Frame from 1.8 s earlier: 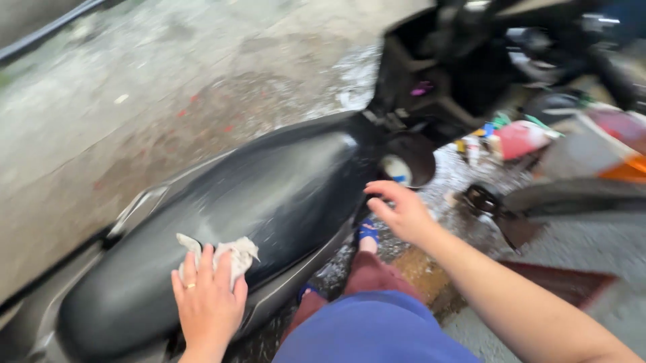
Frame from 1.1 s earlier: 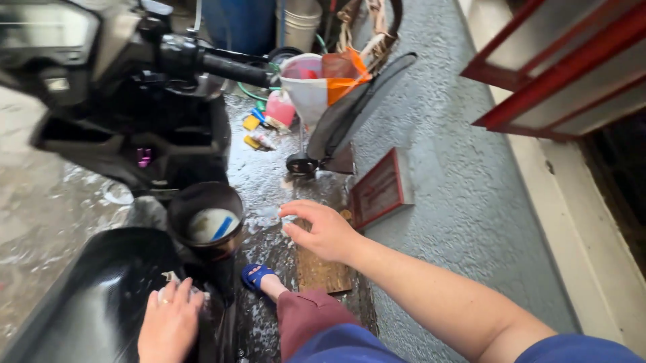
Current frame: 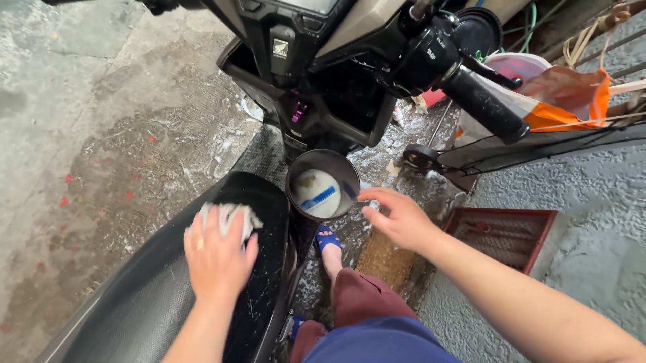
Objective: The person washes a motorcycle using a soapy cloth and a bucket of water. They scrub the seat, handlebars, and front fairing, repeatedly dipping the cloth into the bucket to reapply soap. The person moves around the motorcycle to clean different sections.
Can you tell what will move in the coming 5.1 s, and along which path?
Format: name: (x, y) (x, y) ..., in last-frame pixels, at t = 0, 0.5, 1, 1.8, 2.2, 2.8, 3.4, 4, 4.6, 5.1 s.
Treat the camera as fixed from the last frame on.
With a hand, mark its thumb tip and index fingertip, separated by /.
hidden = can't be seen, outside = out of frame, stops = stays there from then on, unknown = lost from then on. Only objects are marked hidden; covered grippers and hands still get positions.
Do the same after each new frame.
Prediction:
white soapy cloth: (228, 221) (252, 233) outside (243, 183) (248, 208) outside outside outside (80, 295) outside
left hand: (253, 232)/(240, 211) (255, 255)/(261, 234) outside (266, 200)/(256, 184) (261, 233)/(263, 213) outside outside outside (73, 299)/(89, 293) outside
right hand: (367, 208)/(357, 197) (359, 213)/(346, 201) (281, 256)/(273, 241) (367, 193)/(357, 184) (356, 202)/(346, 190) (269, 277)/(262, 260) (199, 225)/(208, 206) (208, 219)/(207, 201) (214, 216)/(210, 200) (218, 210)/(215, 193)

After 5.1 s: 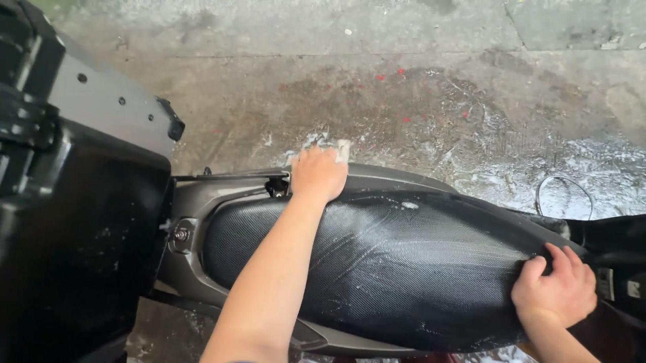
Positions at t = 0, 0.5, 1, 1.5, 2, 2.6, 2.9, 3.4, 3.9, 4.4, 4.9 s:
white soapy cloth: (333, 151) (336, 177) (264, 178) (272, 232) (294, 218) (245, 210) (287, 229) (289, 217) (279, 247) (290, 257) (290, 257)
left hand: (344, 148)/(335, 160) (333, 196)/(354, 178) (252, 192)/(251, 182) (303, 280)/(300, 274) (318, 284)/(317, 256) (298, 277)/(276, 242) (305, 298)/(303, 278) (303, 259)/(305, 254) (286, 350)/(282, 312) outside/(217, 349) outside
right hand: (542, 260)/(550, 245) (547, 254)/(555, 240) (549, 254)/(555, 238) (548, 252)/(553, 237) (553, 245)/(553, 232) (361, 314)/(363, 270) (344, 328)/(341, 286) (359, 337)/(354, 308) (324, 331)/(311, 308) (258, 335)/(251, 309) (232, 360)/(227, 341)

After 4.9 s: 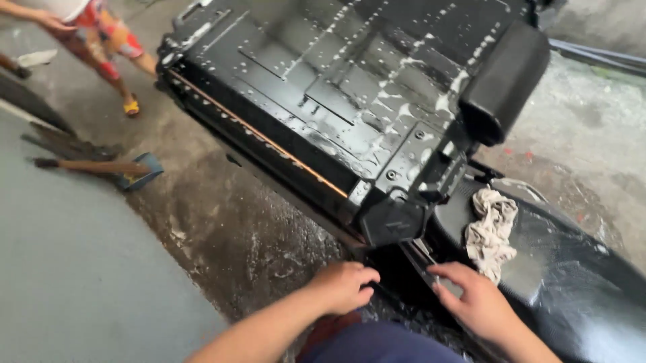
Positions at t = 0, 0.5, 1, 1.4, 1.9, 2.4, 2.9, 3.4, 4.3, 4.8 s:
left hand: (372, 296)/(380, 287) (318, 279)/(325, 273) (197, 198)/(213, 195) (193, 137)/(207, 141) (241, 74)/(252, 83) (295, 6)/(303, 12) outside outside (593, 12)/(593, 23) outside
right hand: (438, 291)/(429, 277) (376, 296)/(370, 288) (225, 214)/(232, 206) (211, 153)/(222, 142) (268, 127)/(281, 124) (310, 44)/(324, 42) (377, 23)/(393, 21) (437, 22)/(450, 30) (569, 46)/(579, 63) (619, 84)/(620, 102)

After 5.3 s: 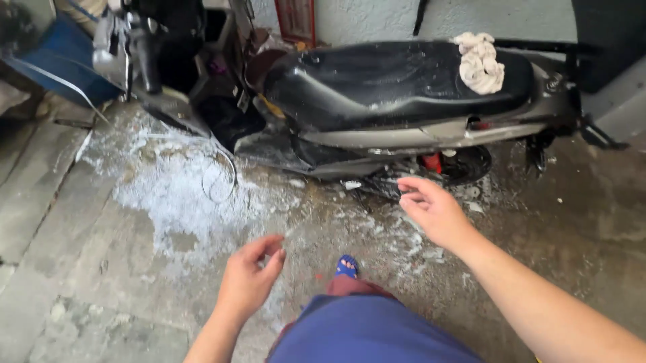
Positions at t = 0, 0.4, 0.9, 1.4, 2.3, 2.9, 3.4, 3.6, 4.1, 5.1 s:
white soapy cloth: (478, 63) (478, 63) (478, 63) (478, 63) (381, 78) (413, 71) (479, 63) (460, 57) (370, 62) (369, 48)
left hand: (280, 257)/(282, 244) (229, 233)/(234, 224) (188, 194)/(199, 186) (216, 135)/(219, 128) (285, 112)/(287, 112) (306, 108)/(308, 108) (304, 105)/(305, 107) (300, 108)/(302, 110) (268, 116)/(270, 115) (196, 99)/(204, 97)
right hand: (403, 203)/(398, 183) (370, 181)/(371, 162) (324, 186)/(330, 168) (318, 99)/(320, 85) (374, 79)/(384, 87) (401, 81)/(404, 78) (471, 64)/(482, 68) (448, 65)/(457, 55) (375, 66)/(373, 67) (369, 59)/(370, 50)

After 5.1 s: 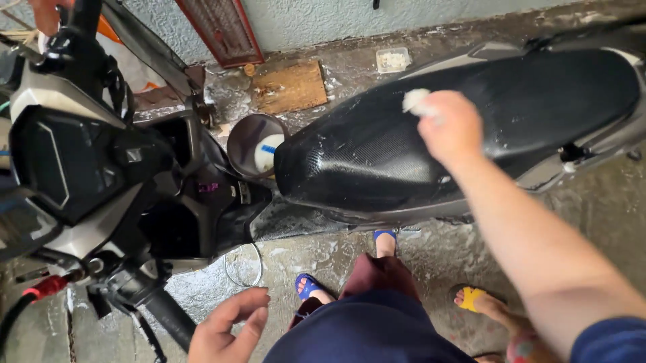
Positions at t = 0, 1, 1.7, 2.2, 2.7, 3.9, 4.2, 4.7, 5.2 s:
white soapy cloth: (420, 104) (467, 85) (446, 55) (344, 122) (401, 83) (301, 173) (460, 101) (436, 158) (464, 118)
left hand: (265, 313)/(266, 295) (322, 236)/(319, 225) (334, 216)/(331, 206) (314, 275)/(312, 262) (305, 289)/(303, 276) (277, 317)/(275, 302) (282, 303)/(282, 286) (306, 273)/(306, 259) (304, 269)/(305, 253)
right hand: (429, 121)/(424, 106) (455, 110)/(450, 98) (439, 81)/(436, 80) (344, 148)/(333, 141) (393, 102)/(393, 97) (302, 173)/(297, 177) (452, 111)/(457, 97) (432, 171)/(431, 163) (465, 131)/(460, 127)

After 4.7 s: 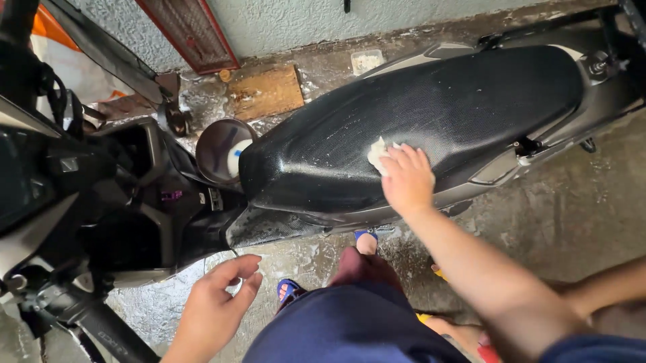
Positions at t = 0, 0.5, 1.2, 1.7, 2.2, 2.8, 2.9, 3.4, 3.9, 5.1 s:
white soapy cloth: (384, 155) (405, 113) (374, 135) (267, 135) (275, 190) (474, 171) (517, 165) (499, 176) (452, 187) (347, 174)
left hand: (255, 277)/(258, 263) (251, 273)/(255, 256) (260, 277)/(260, 263) outside outside outside outside/(231, 358) outside/(310, 351) outside outside
right hand: (388, 169)/(388, 161) (414, 128)/(411, 124) (376, 149)/(368, 138) (263, 140)/(268, 140) (279, 204)/(276, 209) (491, 184)/(480, 167) (529, 168)/(534, 153) (521, 165)/(528, 164) (438, 203)/(448, 185) (343, 190)/(340, 171)

